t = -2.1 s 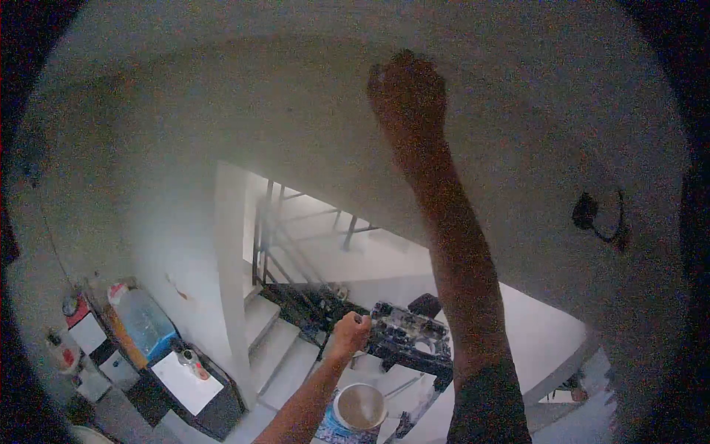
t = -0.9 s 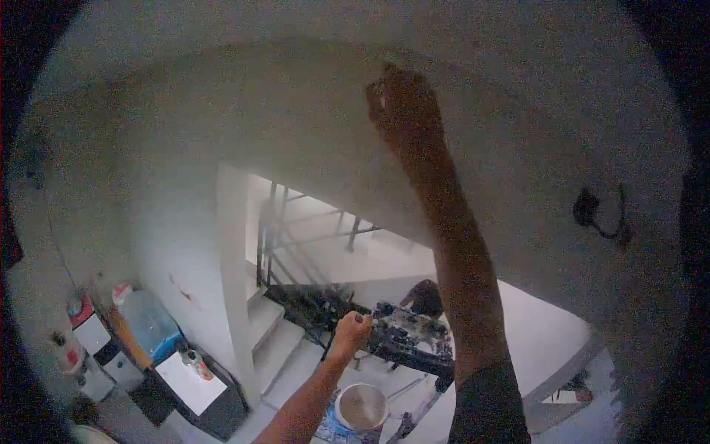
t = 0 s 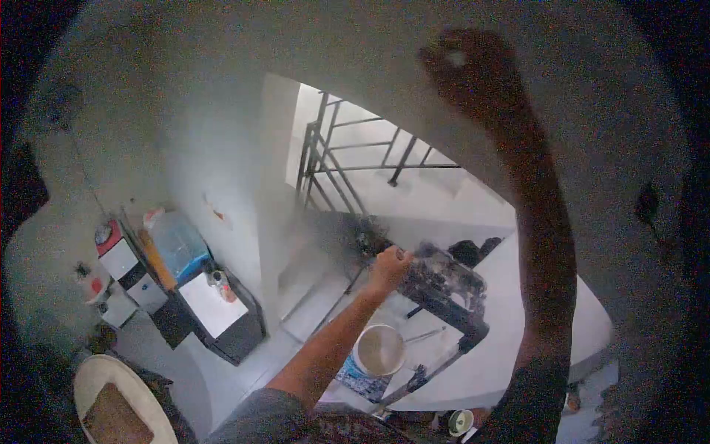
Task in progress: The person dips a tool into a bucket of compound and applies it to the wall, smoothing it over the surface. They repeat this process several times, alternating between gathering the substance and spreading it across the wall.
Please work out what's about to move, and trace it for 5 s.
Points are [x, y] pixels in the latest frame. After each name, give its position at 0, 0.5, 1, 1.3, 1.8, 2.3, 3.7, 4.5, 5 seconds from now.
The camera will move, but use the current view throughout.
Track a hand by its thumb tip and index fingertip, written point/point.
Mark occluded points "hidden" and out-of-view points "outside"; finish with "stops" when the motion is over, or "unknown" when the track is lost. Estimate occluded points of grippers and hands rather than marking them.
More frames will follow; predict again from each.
small paintbrush with pale handle: [450, 55] [419, 102] [445, 101] [495, 59] [495, 91] [495, 91] [456, 281] [387, 349] [383, 345]
right hand: [420, 56]/[447, 49] [409, 110]/[429, 106] [436, 103]/[449, 90] [471, 63]/[481, 56] [472, 89]/[482, 86] [484, 80]/[492, 78] [456, 302]/[465, 295] [385, 354]/[385, 354] [383, 347]/[383, 345]

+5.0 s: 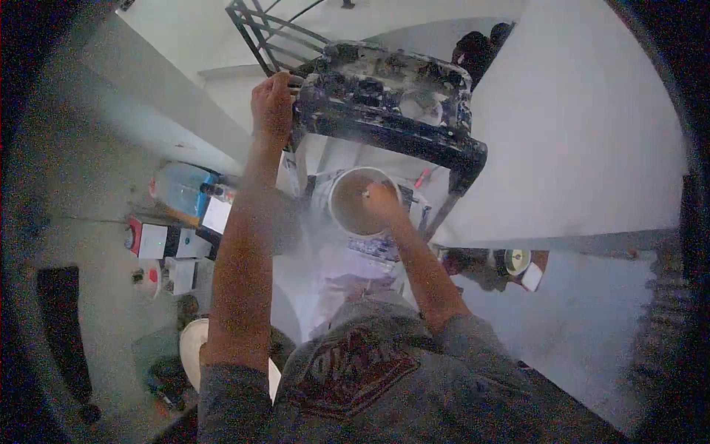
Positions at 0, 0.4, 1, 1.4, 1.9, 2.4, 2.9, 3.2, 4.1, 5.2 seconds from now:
small paintbrush with pale handle: [367, 195] [388, 203] [374, 207] [359, 200] [369, 186] [368, 193] [376, 217] [370, 216] hidden hidden
left hand: [287, 78]/[295, 85] [292, 81]/[297, 91] [290, 82]/[301, 85] [292, 85]/[296, 85] [290, 81]/[296, 85] [286, 72]/[300, 84] [301, 87]/[296, 88] [302, 82]/[299, 89] [299, 80]/[297, 85] [296, 83]/[294, 88]
right hand: [367, 198]/[369, 194] [394, 206]/[391, 204] [374, 218]/[375, 205] [356, 204]/[361, 207] [359, 187]/[367, 189] [370, 201]/[373, 197] [378, 242]/[381, 236] [395, 227]/[385, 224] unknown

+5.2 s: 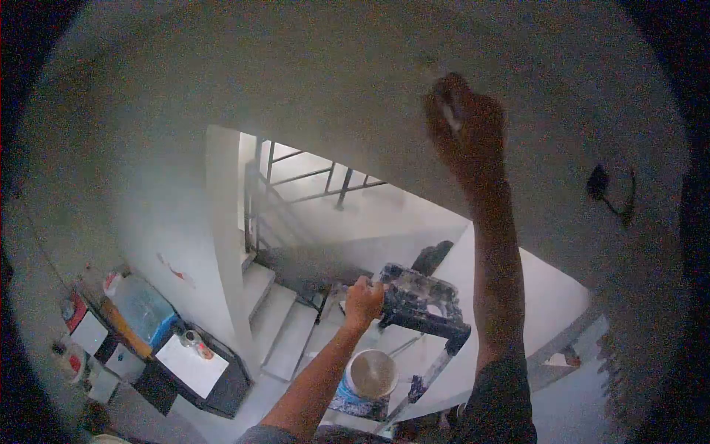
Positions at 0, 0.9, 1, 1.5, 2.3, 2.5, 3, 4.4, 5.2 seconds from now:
small paintbrush with pale handle: [446, 98] [453, 166] [408, 209] [393, 198] [463, 130] [464, 125] [446, 157] [464, 187] [520, 105]
right hand: [426, 104]/[434, 104] [431, 182]/[438, 183] [405, 218]/[415, 217] [382, 222]/[395, 210] [450, 162]/[456, 140] [458, 139]/[462, 124] [441, 163]/[453, 163] [464, 192]/[474, 184] [511, 122]/[518, 118]

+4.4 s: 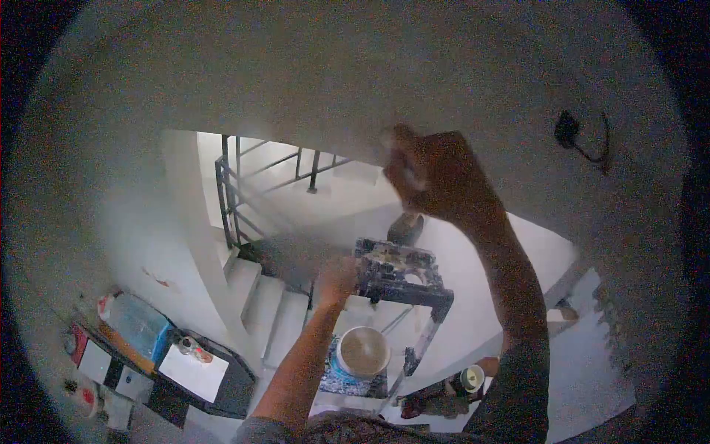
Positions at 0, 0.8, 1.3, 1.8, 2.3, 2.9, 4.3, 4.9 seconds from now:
small paintbrush with pale handle: [397, 147] [450, 53] [443, 66] [452, 67] [421, 88] [391, 32] [374, 48] [342, 107]
right hand: [398, 152]/[408, 141] [442, 71]/[450, 66] [434, 64]/[445, 58] [443, 69]/[450, 64] [412, 83]/[418, 75] [382, 34]/[385, 22] [358, 59]/[372, 50] [345, 123]/[344, 105]

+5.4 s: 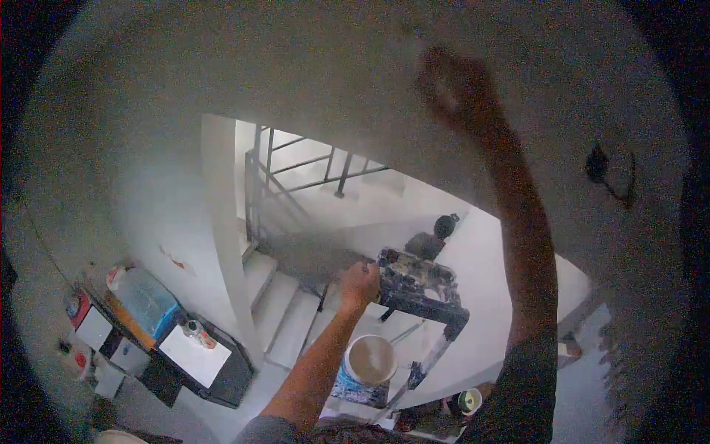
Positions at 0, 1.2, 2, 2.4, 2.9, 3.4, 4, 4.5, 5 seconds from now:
small paintbrush with pale handle: [430, 64] [424, 68] [403, 104] [390, 227] [404, 350] [368, 356] [404, 348] [422, 346] [464, 284]
right hand: [412, 95]/[419, 77] [413, 85]/[416, 64] [392, 114]/[392, 83] [390, 243]/[389, 225] [416, 351]/[411, 350] [364, 359]/[367, 358] [421, 349]/[411, 350] [447, 357]/[432, 351] [484, 316]/[467, 296]

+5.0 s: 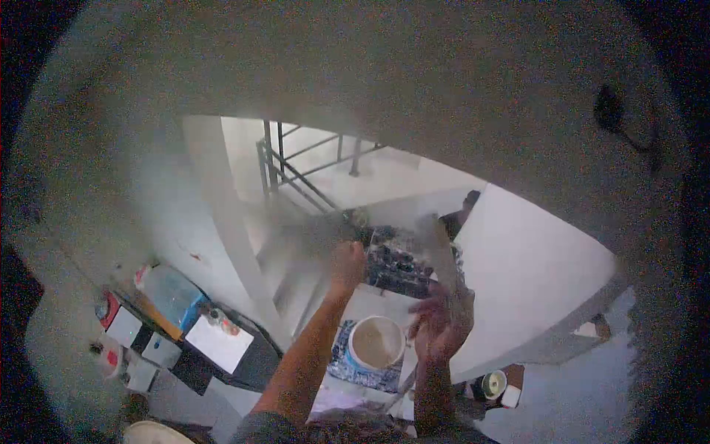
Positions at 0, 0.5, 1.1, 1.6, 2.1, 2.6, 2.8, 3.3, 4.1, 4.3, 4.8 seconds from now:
small paintbrush with pale handle: [443, 261] [415, 122] [407, 127] [411, 127] [415, 169] [393, 335] [393, 343] [372, 274] outside outside outside
right hand: [467, 301]/[449, 276] [422, 151]/[429, 123] [410, 159]/[420, 130] [426, 147]/[426, 131] [431, 188]/[432, 177] [393, 359]/[401, 341] [399, 357]/[398, 345] [385, 326]/[382, 302] [322, 17]/outside outside outside

